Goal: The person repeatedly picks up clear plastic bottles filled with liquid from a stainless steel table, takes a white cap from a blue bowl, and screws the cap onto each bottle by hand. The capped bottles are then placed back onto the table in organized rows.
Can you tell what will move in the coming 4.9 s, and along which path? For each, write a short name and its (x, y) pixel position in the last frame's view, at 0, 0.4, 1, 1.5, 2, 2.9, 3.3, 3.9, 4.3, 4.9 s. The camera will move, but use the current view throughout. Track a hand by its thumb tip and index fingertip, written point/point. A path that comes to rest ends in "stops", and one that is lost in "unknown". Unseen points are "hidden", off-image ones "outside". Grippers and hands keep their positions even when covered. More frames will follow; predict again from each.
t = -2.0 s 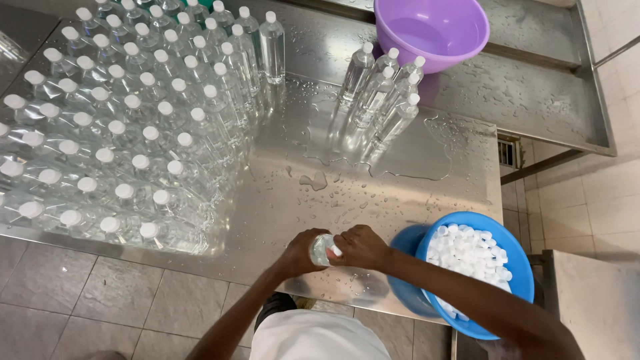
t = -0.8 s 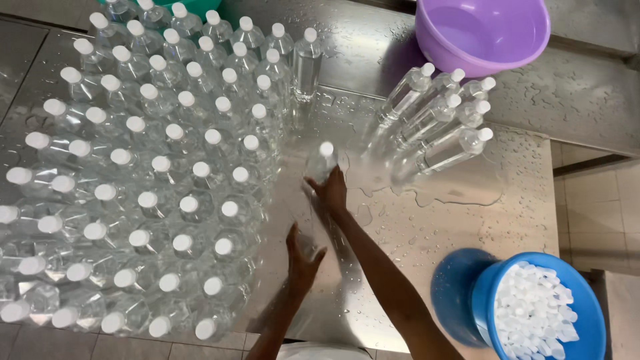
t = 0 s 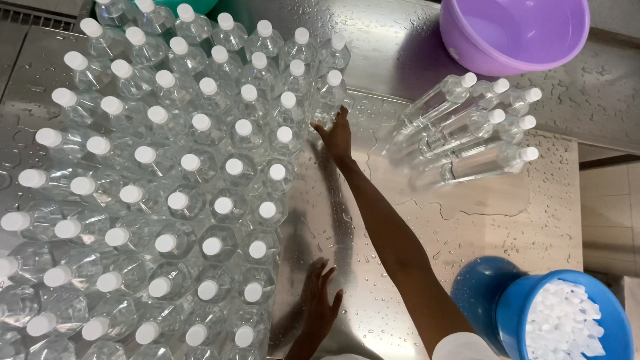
clear bottle with white cap: (482, 164) (482, 164) (482, 164) (482, 164) (466, 174) (425, 301) (427, 301) (426, 305) (423, 302) (434, 311)
left hand: (342, 289)/(336, 268) (342, 291)/(337, 274) (340, 293)/(336, 277) (343, 297)/(341, 279) (356, 320)/(350, 292) (437, 312)/(440, 290) (442, 310)/(442, 293) (446, 316)/(451, 305) (443, 311)/(431, 294) (440, 322)/(444, 287)
right hand: (309, 124)/(341, 105) (313, 123)/(333, 104) (311, 124)/(337, 100) (449, 184)/(488, 185) (440, 181)/(461, 177) (395, 303)/(414, 272) (398, 305)/(414, 276) (395, 306)/(409, 274) (398, 307)/(411, 275) (420, 319)/(426, 277)

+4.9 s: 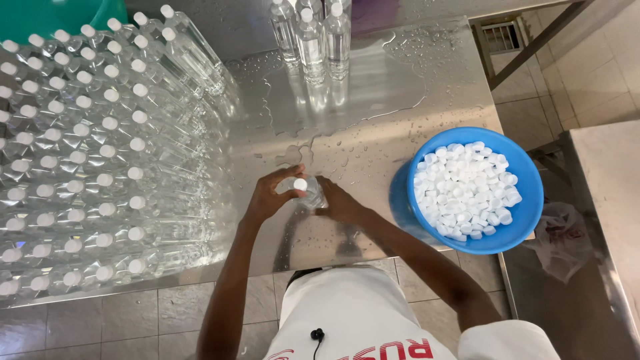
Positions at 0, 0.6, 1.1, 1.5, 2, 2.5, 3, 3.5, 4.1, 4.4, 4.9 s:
clear bottle with white cap: (309, 192) (312, 187) (319, 199) (329, 199) (309, 191) (262, 167) (231, 118) (209, 87) (205, 89) stops
left hand: (305, 195)/(302, 167) (322, 209)/(317, 168) (333, 198)/(317, 184) (346, 197)/(322, 185) (323, 194)/(303, 179) (286, 168)/(253, 160) (242, 164)/(208, 152) (263, 212)/(257, 199) (261, 215)/(256, 203) (266, 217)/(263, 205) (261, 223)/(262, 214)
right hand: (311, 207)/(311, 173) (317, 190)/(308, 174) (322, 204)/(339, 197) (325, 200)/(346, 198) (306, 188)/(328, 191) (294, 200)/(295, 165) (221, 139)/(241, 110) (203, 108)/(220, 88) (219, 102)/(235, 79) (226, 109)/(230, 70) (193, 103)/(214, 70)

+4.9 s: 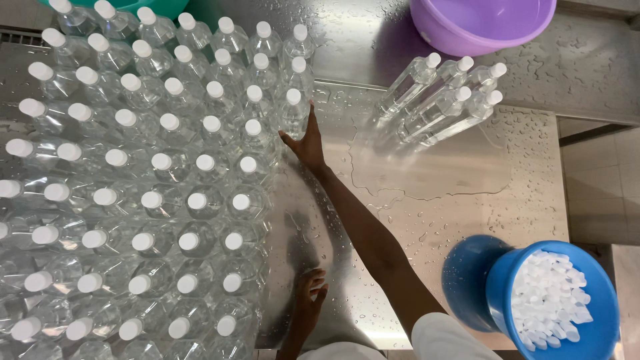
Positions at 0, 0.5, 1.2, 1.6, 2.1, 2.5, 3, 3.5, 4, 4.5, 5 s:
clear bottle with white cap: (465, 118) (465, 118) (457, 124) (399, 213) (382, 300) (384, 308) (382, 304) (383, 306) (383, 304) (378, 306) (383, 317)
left hand: (325, 286)/(324, 273) (328, 287)/(329, 275) (330, 313)/(331, 299) (382, 319)/(371, 297) (405, 309)/(388, 294) (385, 301)/(393, 293) (391, 299)/(394, 289) (399, 305)/(392, 285) (406, 322)/(397, 295) (396, 311)/(397, 288) (397, 342)/(376, 272)
right hand: (279, 132)/(312, 100) (300, 142)/(333, 107) (433, 128)/(471, 109) (382, 225)/(406, 207) (366, 290)/(375, 276) (364, 307)/(373, 279) (363, 305)/(378, 276) (361, 305)/(381, 276) (363, 304)/(374, 278) (359, 307)/(378, 273) (414, 321)/(399, 284)

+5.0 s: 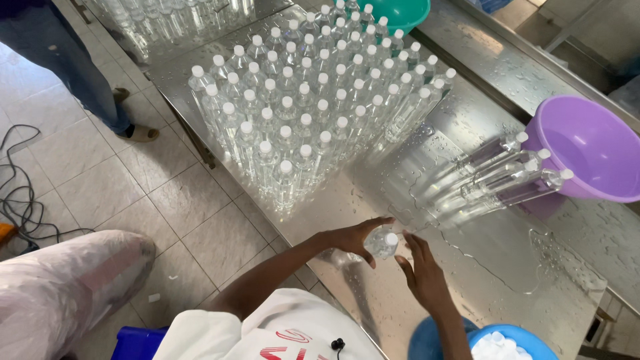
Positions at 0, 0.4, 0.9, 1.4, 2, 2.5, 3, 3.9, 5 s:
clear bottle with white cap: (407, 118) (407, 118) (407, 118) (407, 118) (407, 118) (407, 118) (407, 118) (407, 118) (415, 106)
clear bottle with white cap: (379, 243) (382, 246) (385, 247) (394, 253) (394, 250) (396, 258) (385, 223) (397, 137) (397, 125)
left hand: (374, 269)/(394, 221) (383, 268)/(397, 234) (385, 266)/(399, 240) (403, 265)/(402, 236) (382, 282)/(409, 233) (409, 275)/(396, 242) (398, 241)/(386, 207) (352, 232)/(352, 206) (342, 230)/(346, 217)
right hand: (398, 259)/(405, 235) (392, 252)/(394, 233) (392, 252)/(398, 237) (391, 250)/(406, 257) (392, 254)/(411, 255) (399, 246)/(408, 268) (361, 258)/(387, 239) (380, 146)/(407, 147) (418, 99)/(432, 99)

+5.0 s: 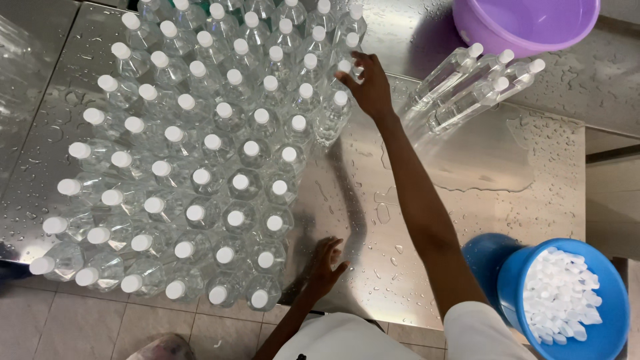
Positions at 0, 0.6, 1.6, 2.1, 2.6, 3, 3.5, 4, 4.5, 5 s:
clear bottle with white cap: (332, 118) (332, 118) (343, 108) (342, 105) (341, 103) (343, 106) (338, 118) stops
clear bottle with white cap: (465, 107) (465, 107) (465, 107) (465, 107) (465, 107) (465, 107) (471, 104) (424, 164) (411, 251) (423, 260)
left hand: (349, 262)/(342, 241) (349, 260)/(345, 242) (353, 114)/(328, 105) (352, 114)/(324, 104) (353, 111)/(324, 103) (354, 114)/(325, 105) (374, 199)/(346, 179) (367, 265)/(345, 240) (441, 260)/(414, 235) (433, 254)/(425, 231)
right hand: (339, 74)/(352, 58) (332, 73)/(341, 65) (339, 67)/(346, 59) (335, 65)/(345, 61) (335, 64)/(345, 59) (342, 69)/(350, 55) (450, 113)/(488, 100) (405, 179)/(434, 159) (407, 251)/(408, 234) (422, 280)/(433, 233)

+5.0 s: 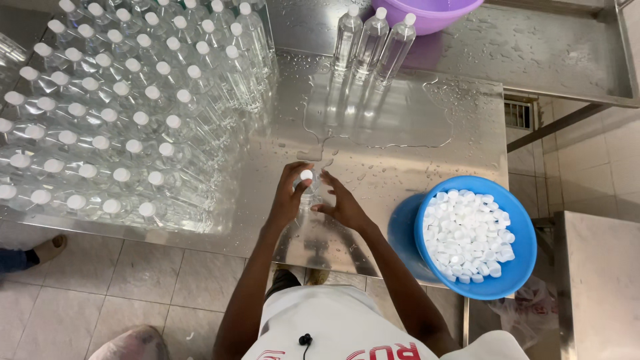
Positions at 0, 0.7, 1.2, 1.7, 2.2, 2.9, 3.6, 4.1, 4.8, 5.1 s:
clear bottle with white cap: (308, 187) (307, 180) (308, 180) (316, 179) (316, 191) (329, 196) (315, 192) (254, 137) (247, 109) (245, 109)
left hand: (311, 178)/(310, 163) (326, 194)/(300, 162) (319, 201)/(312, 161) (327, 204)/(315, 160) (321, 218)/(326, 181) (338, 221)/(339, 185) (331, 203)/(310, 179) (274, 149)/(236, 125) (266, 187)/(255, 173) (266, 189)/(257, 176)
right hand: (310, 207)/(324, 169) (302, 179)/(312, 165) (311, 185)/(309, 168) (317, 178)/(332, 169) (318, 192)/(333, 184) (334, 187)/(348, 192) (341, 201)/(346, 199) (258, 150)/(270, 132) (239, 124)/(261, 109) (237, 121)/(259, 106)

